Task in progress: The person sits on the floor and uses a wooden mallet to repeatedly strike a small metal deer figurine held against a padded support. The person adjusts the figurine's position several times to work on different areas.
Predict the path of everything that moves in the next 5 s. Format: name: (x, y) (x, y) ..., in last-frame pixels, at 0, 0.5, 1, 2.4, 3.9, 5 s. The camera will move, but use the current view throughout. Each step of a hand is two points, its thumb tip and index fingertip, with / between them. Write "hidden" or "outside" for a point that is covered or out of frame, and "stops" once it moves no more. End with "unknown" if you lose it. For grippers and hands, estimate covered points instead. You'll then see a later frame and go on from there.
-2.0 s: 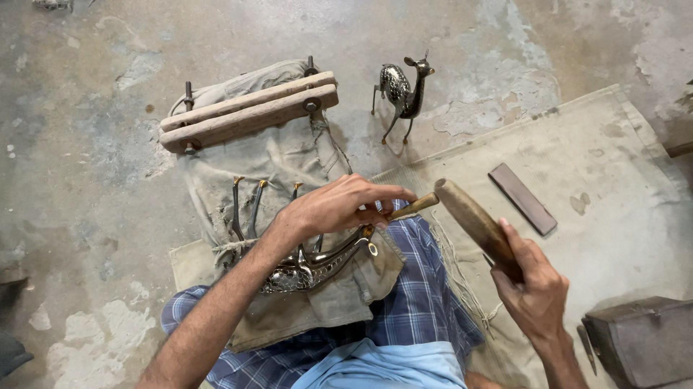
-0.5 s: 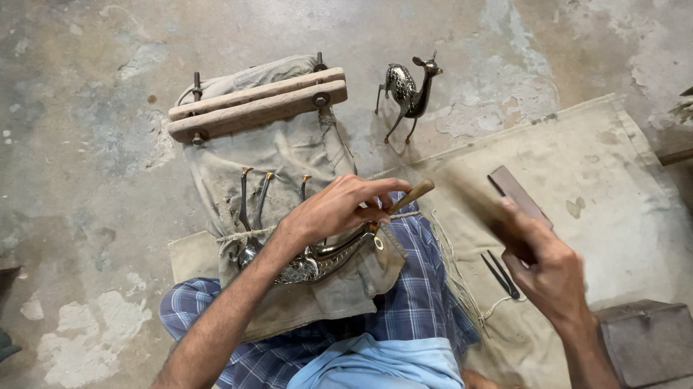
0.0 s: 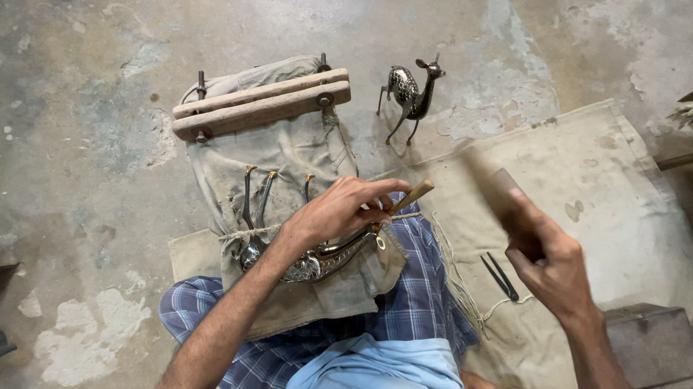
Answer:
long wooden mallet stick: (512, 214) (516, 209) (515, 207) (487, 242) (475, 242) (481, 228)
small wooden-handled chisel: (406, 201) (404, 200) (402, 200) (416, 200) (426, 206) (420, 200)
left hand: (389, 219)/(412, 188) (386, 222)/(407, 186) (387, 223)/(404, 186) (400, 211)/(423, 189) (401, 216)/(427, 200) (399, 208)/(422, 194)
right hand: (507, 247)/(517, 193) (512, 242)/(526, 191) (511, 241)/(525, 185) (446, 271)/(453, 257) (472, 271)/(493, 236) (481, 263)/(494, 219)

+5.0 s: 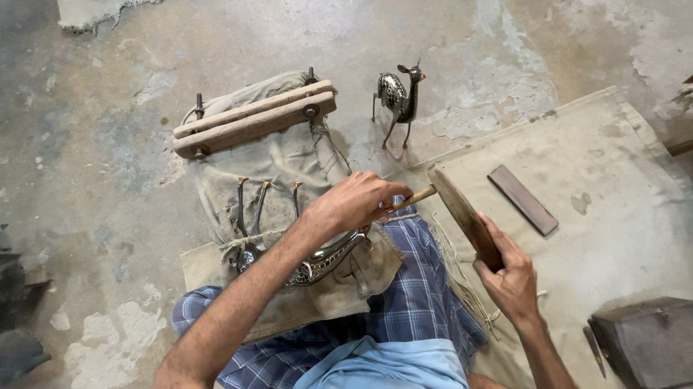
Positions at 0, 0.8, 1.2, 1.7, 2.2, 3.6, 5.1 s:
long wooden mallet stick: (472, 227) (491, 221) (485, 211) (482, 189) (479, 169) (476, 186) (476, 176)
small wooden-handled chisel: (406, 202) (403, 200) (391, 191) (380, 192) (370, 189) (374, 184) (379, 186)
left hand: (386, 211)/(408, 196) (385, 211)/(404, 196) (376, 214)/(391, 180) (373, 213)/(380, 183) (370, 214)/(367, 181) (376, 204)/(376, 171) (379, 208)/(380, 177)
right hand: (475, 262)/(483, 217) (478, 251)/(492, 204) (488, 238)/(491, 189) (493, 214)/(481, 162) (492, 203)/(472, 151) (492, 217)/(476, 164) (484, 202)/(463, 159)

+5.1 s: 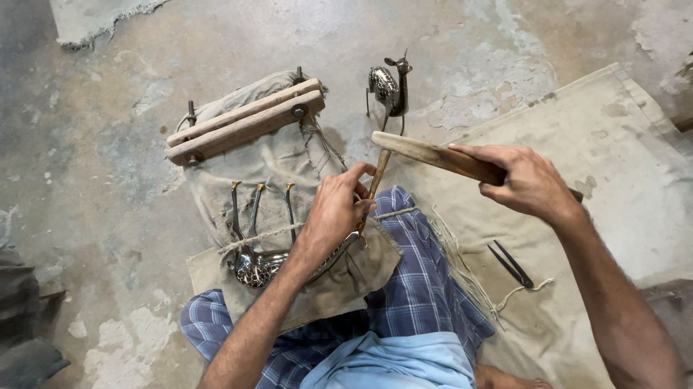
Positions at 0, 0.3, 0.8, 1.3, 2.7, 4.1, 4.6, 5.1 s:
long wooden mallet stick: (474, 165) (468, 158) (475, 151) (470, 201) (482, 233) (464, 226) (471, 234) (488, 264)
small wooden-handled chisel: (375, 182) (375, 183) (376, 185) (393, 190) (401, 201) (398, 201) (399, 204) (373, 188)
left hand: (376, 204)/(375, 172) (374, 204)/(375, 176) (376, 207)/(375, 177) (381, 212)/(391, 185) (380, 217)/(402, 196) (382, 213)/(399, 198) (377, 217)/(399, 198) (370, 214)/(374, 178)
right hand: (483, 192)/(459, 149) (480, 190)/(458, 145) (480, 180)/(470, 133) (471, 227)/(474, 181) (467, 255)/(486, 211) (468, 257)/(478, 211) (466, 261)/(476, 217) (436, 281)/(449, 270)

